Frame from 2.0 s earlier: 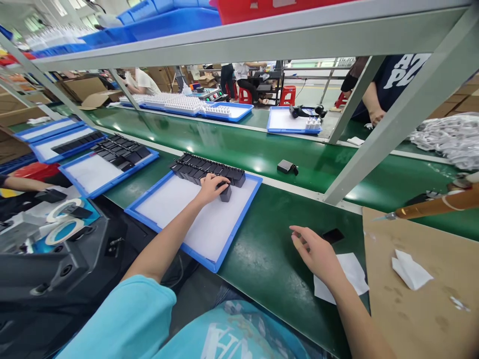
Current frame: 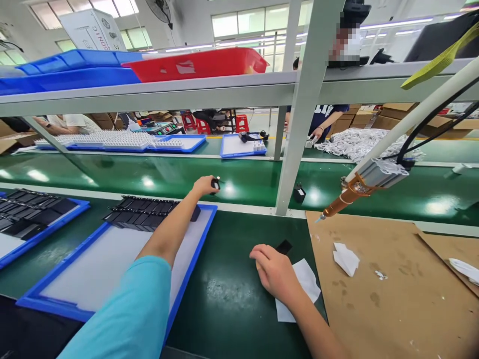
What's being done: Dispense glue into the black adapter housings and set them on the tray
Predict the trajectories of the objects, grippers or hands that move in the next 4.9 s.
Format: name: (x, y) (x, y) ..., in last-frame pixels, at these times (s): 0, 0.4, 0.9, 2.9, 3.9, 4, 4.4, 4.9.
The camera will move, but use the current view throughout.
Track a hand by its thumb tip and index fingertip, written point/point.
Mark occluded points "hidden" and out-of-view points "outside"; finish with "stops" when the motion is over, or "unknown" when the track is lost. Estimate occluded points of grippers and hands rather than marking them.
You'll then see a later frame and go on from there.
gold glue dispenser: (352, 193) (352, 193) (352, 193) (352, 193) (279, 285) (276, 287) (280, 295) (269, 294)
black adapter housing: (215, 183) (234, 261) (229, 295) (230, 298) (237, 310) (235, 310) (236, 314) (241, 309)
left hand: (220, 191)/(219, 182) (237, 277)/(245, 245) (233, 317)/(243, 275) (239, 305)/(237, 286) (246, 314)/(239, 295) (245, 315)/(237, 296) (244, 322)/(239, 299) (248, 318)/(245, 290)
right hand: (262, 260)/(251, 260) (251, 254)/(249, 246) (242, 281)/(237, 282) (351, 203)/(386, 182) (290, 303)/(274, 260) (288, 303)/(273, 261) (292, 313)/(275, 271) (286, 310)/(266, 260)

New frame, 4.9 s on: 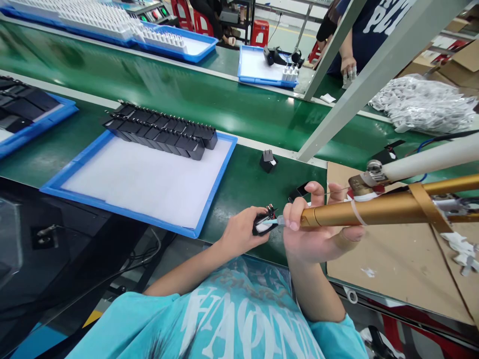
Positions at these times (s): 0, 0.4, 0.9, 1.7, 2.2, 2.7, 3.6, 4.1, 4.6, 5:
gold glue dispenser: (374, 211) (372, 213) (375, 207) (394, 210) (396, 212) (394, 217) (411, 221) (402, 218) (384, 202) (382, 201)
black adapter housing: (263, 224) (265, 225) (253, 216) (261, 210) (259, 214) (240, 184) (208, 153) stops
black adapter housing: (267, 162) (267, 162) (267, 162) (267, 162) (267, 162) (267, 162) (261, 167) (252, 213) (252, 215) (256, 220)
left hand: (266, 231)/(267, 213) (271, 231)/(270, 211) (257, 224)/(257, 209) (260, 216)/(268, 197) (261, 217)/(260, 207) (244, 189)/(240, 176) (266, 177)/(268, 150) (258, 215)/(266, 202) (256, 221)/(253, 208) (262, 226)/(260, 216)
right hand: (367, 228)/(333, 187) (362, 231)/(324, 203) (376, 227)/(340, 189) (385, 226)/(358, 195) (386, 227)/(360, 198) (393, 233)/(360, 204) (399, 242)/(365, 211) (391, 235)/(360, 207) (361, 220)/(333, 185) (362, 217)/(327, 195)

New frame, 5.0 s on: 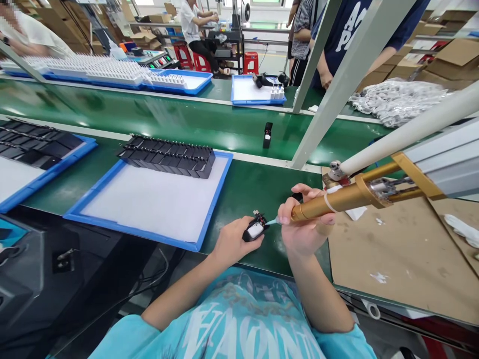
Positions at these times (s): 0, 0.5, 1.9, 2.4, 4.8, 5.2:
gold glue dispenser: (344, 197) (339, 199) (354, 202) (359, 203) (355, 212) (362, 202)
black adapter housing: (254, 229) (254, 227) (252, 225) (252, 224) (117, 167) (117, 167)
black adapter housing: (267, 138) (267, 138) (267, 138) (267, 138) (181, 107) (219, 182)
left hand: (260, 235)/(257, 225) (261, 233)/(258, 219) (259, 228)/(267, 210) (260, 225)/(266, 219) (188, 112)/(180, 109) (221, 196)/(232, 186)
right hand: (334, 214)/(307, 197) (333, 216)/(307, 187) (351, 217)/(329, 194) (355, 218)/(336, 199) (365, 224)/(344, 196) (350, 219)/(341, 193)

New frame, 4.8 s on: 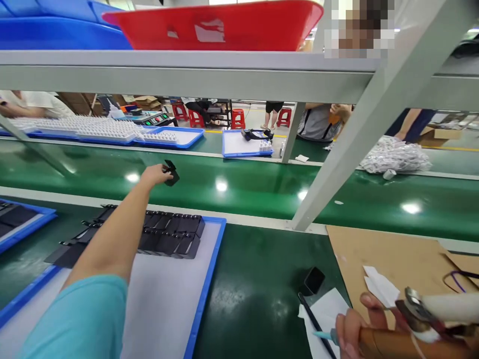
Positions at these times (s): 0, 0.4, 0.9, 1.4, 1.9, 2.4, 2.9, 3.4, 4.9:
gold glue dispenser: (419, 347) (437, 352) outside outside outside outside outside outside outside
black adapter housing: (171, 175) (212, 355) outside outside outside outside outside outside outside
left hand: (178, 176)/(170, 173) (214, 311)/(229, 285) outside/(288, 349) outside/(252, 332) outside outside/(259, 356) outside/(275, 343) outside/(260, 336) (272, 357)/(270, 332)
right hand: outside/(386, 305) outside/(392, 322) outside outside outside outside/(361, 358) outside outside outside

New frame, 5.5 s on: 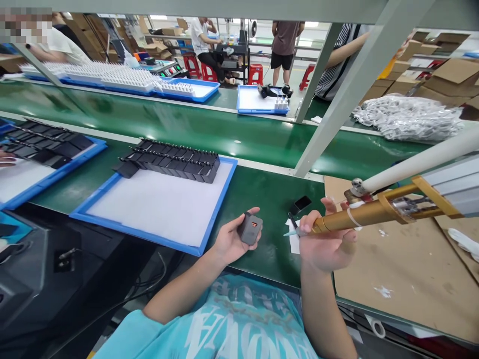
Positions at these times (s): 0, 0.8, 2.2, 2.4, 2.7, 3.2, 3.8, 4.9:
gold glue dispenser: (367, 213) (342, 216) hidden (368, 213) (371, 202) (376, 187) (378, 191) (376, 202)
black adapter housing: (250, 228) (144, 173) (154, 177) (148, 176) (137, 171) stops
left hand: (246, 214)/(260, 210) (153, 181)/(142, 164) (162, 180)/(163, 177) (164, 179)/(164, 179) (164, 179)/(163, 178) (227, 214)/(227, 211) (348, 223)/(339, 229) (314, 157)/(316, 151)
right hand: (354, 230)/(339, 209) (348, 213)/(339, 204) unknown

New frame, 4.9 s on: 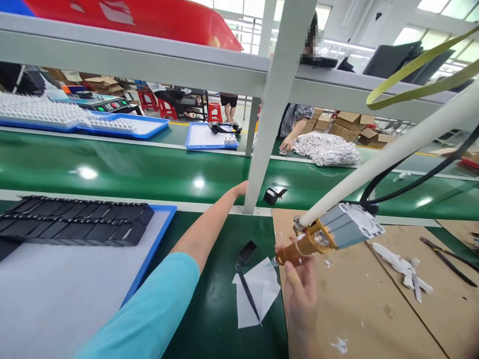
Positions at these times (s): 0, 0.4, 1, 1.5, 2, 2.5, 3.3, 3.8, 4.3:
gold glue dispenser: (307, 245) (305, 251) (310, 275) (285, 296) (251, 299) (247, 301) (234, 311) (254, 293) (277, 281)
black adapter housing: (272, 196) (249, 225) (182, 313) (183, 316) (187, 317) (185, 321) (192, 323) (186, 311) (188, 304)
right hand: (287, 263)/(294, 246) (285, 269)/(290, 251) (283, 283)/(294, 256) (254, 305)/(258, 266) (225, 318)/(228, 264) (229, 321)/(225, 275) (217, 345)/(204, 300) (257, 318)/(229, 276) (277, 299)/(254, 271)

